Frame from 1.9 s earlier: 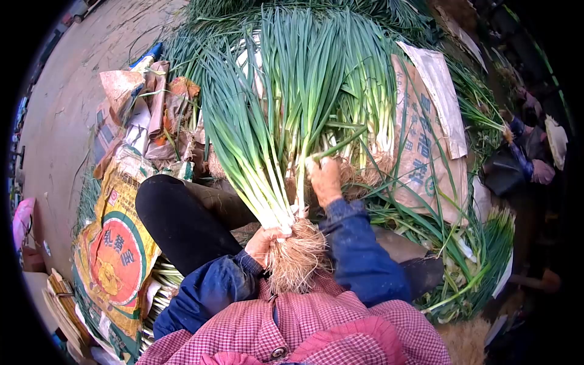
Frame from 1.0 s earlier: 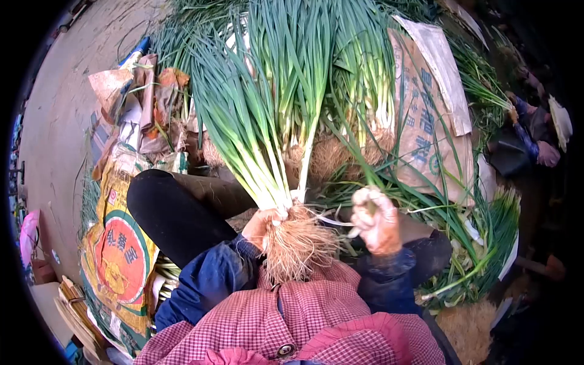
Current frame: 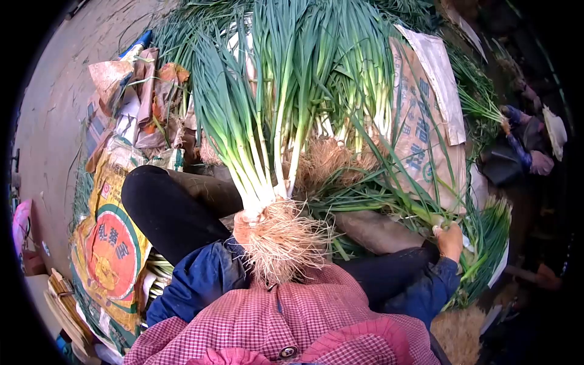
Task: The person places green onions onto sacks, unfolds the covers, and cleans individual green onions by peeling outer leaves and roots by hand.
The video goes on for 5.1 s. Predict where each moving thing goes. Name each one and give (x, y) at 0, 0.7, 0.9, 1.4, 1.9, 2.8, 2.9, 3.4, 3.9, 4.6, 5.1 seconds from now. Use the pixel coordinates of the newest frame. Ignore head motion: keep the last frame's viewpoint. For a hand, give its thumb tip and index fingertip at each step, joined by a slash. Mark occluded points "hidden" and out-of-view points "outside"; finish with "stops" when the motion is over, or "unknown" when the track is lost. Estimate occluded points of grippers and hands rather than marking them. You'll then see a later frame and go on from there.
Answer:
bunch of green onions: (248, 157) (239, 156) (239, 158) (235, 158) (236, 158) (244, 158) (245, 160) (243, 158) (239, 158) (246, 150) (248, 156)
green onion with roots: hidden (308, 111) (304, 111) (286, 126) (298, 122) (305, 119) (302, 126) (309, 133) (298, 123) (292, 128) hidden
peeled onion leaves: hidden hidden hidden hidden hidden hidden (321, 136) (346, 141) (388, 177) hidden hidden
left hand: (255, 217)/(283, 199) (258, 213)/(270, 199) (250, 216)/(273, 199) (264, 210)/(281, 194) (265, 212)/(283, 195) (269, 215)/(281, 200) (268, 222)/(291, 204) (274, 215)/(290, 200) (254, 213)/(279, 194) (242, 227)/(264, 193) (249, 212)/(275, 199)
right hand: (441, 229)/(448, 225) (296, 164)/(291, 165) (281, 138)/(290, 140) (310, 177)/(305, 182) (346, 171)/(342, 167) (309, 140)/(309, 135) (305, 152)/(307, 144) (341, 176)/(333, 166) (409, 215)/(418, 207) (279, 135)/(286, 129) (286, 178)/(284, 173)

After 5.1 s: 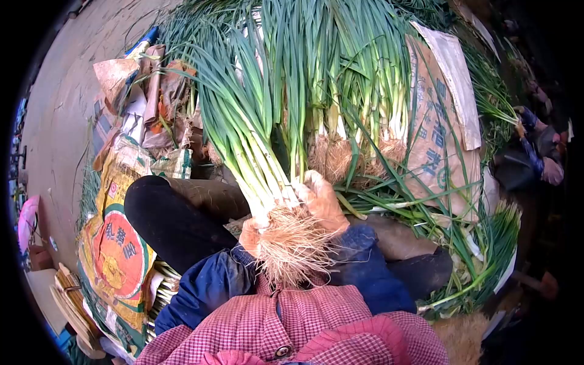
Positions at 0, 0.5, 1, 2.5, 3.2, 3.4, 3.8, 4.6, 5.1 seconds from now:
long peeled onion leaves: hidden (368, 129) (317, 115) (380, 148) (337, 156) (315, 129) (320, 140) (314, 125) (315, 106)
left hand: (259, 222)/(286, 207) (252, 230)/(279, 199) (256, 220)/(276, 198) (249, 220)/(276, 195) (258, 218)/(283, 203) (258, 216)/(282, 202) (258, 210)/(281, 198) (262, 221)/(288, 203) (262, 221)/(285, 203)
right hand: (297, 184)/(295, 179) (363, 173)/(356, 177) (308, 156)/(312, 158) (361, 195)/(350, 195) (310, 184)/(306, 191) (297, 164)/(291, 166) (302, 175)/(296, 183) (291, 159)/(294, 161) (299, 140)/(295, 142)

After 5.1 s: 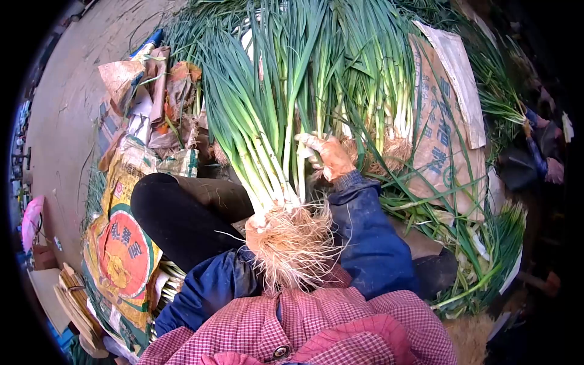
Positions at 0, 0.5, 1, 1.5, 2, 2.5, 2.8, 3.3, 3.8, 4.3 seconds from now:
bunch of green onions: (263, 164) (268, 162) (269, 167) (269, 160) (235, 150) (253, 146) (266, 160) (268, 159) (253, 161) (199, 142)
long peeled onion leaves: (320, 105) (322, 103) (339, 146) (337, 140) (430, 176) (428, 190) (428, 190) (428, 190) (428, 190) hidden
green onion with roots: hidden hidden hidden hidden (329, 110) (324, 91) (317, 122) (320, 120) (279, 119) hidden
left hand: (268, 219)/(291, 202) (272, 220)/(294, 204) (273, 220)/(299, 204) (270, 218)/(297, 202) (241, 206)/(270, 179) (265, 225)/(298, 187) (279, 218)/(301, 200) (280, 218)/(305, 202) (266, 216)/(294, 196) (234, 220)/(257, 201)
right hand: (305, 139)/(301, 141) (311, 139)/(317, 140) (335, 185)/(329, 181) (323, 180)/(315, 180) (473, 246)/(486, 241) (325, 122)/(334, 124) (320, 144)/(313, 145) (333, 182)/(339, 165) (394, 218)/(390, 204) (393, 210)/(396, 206)

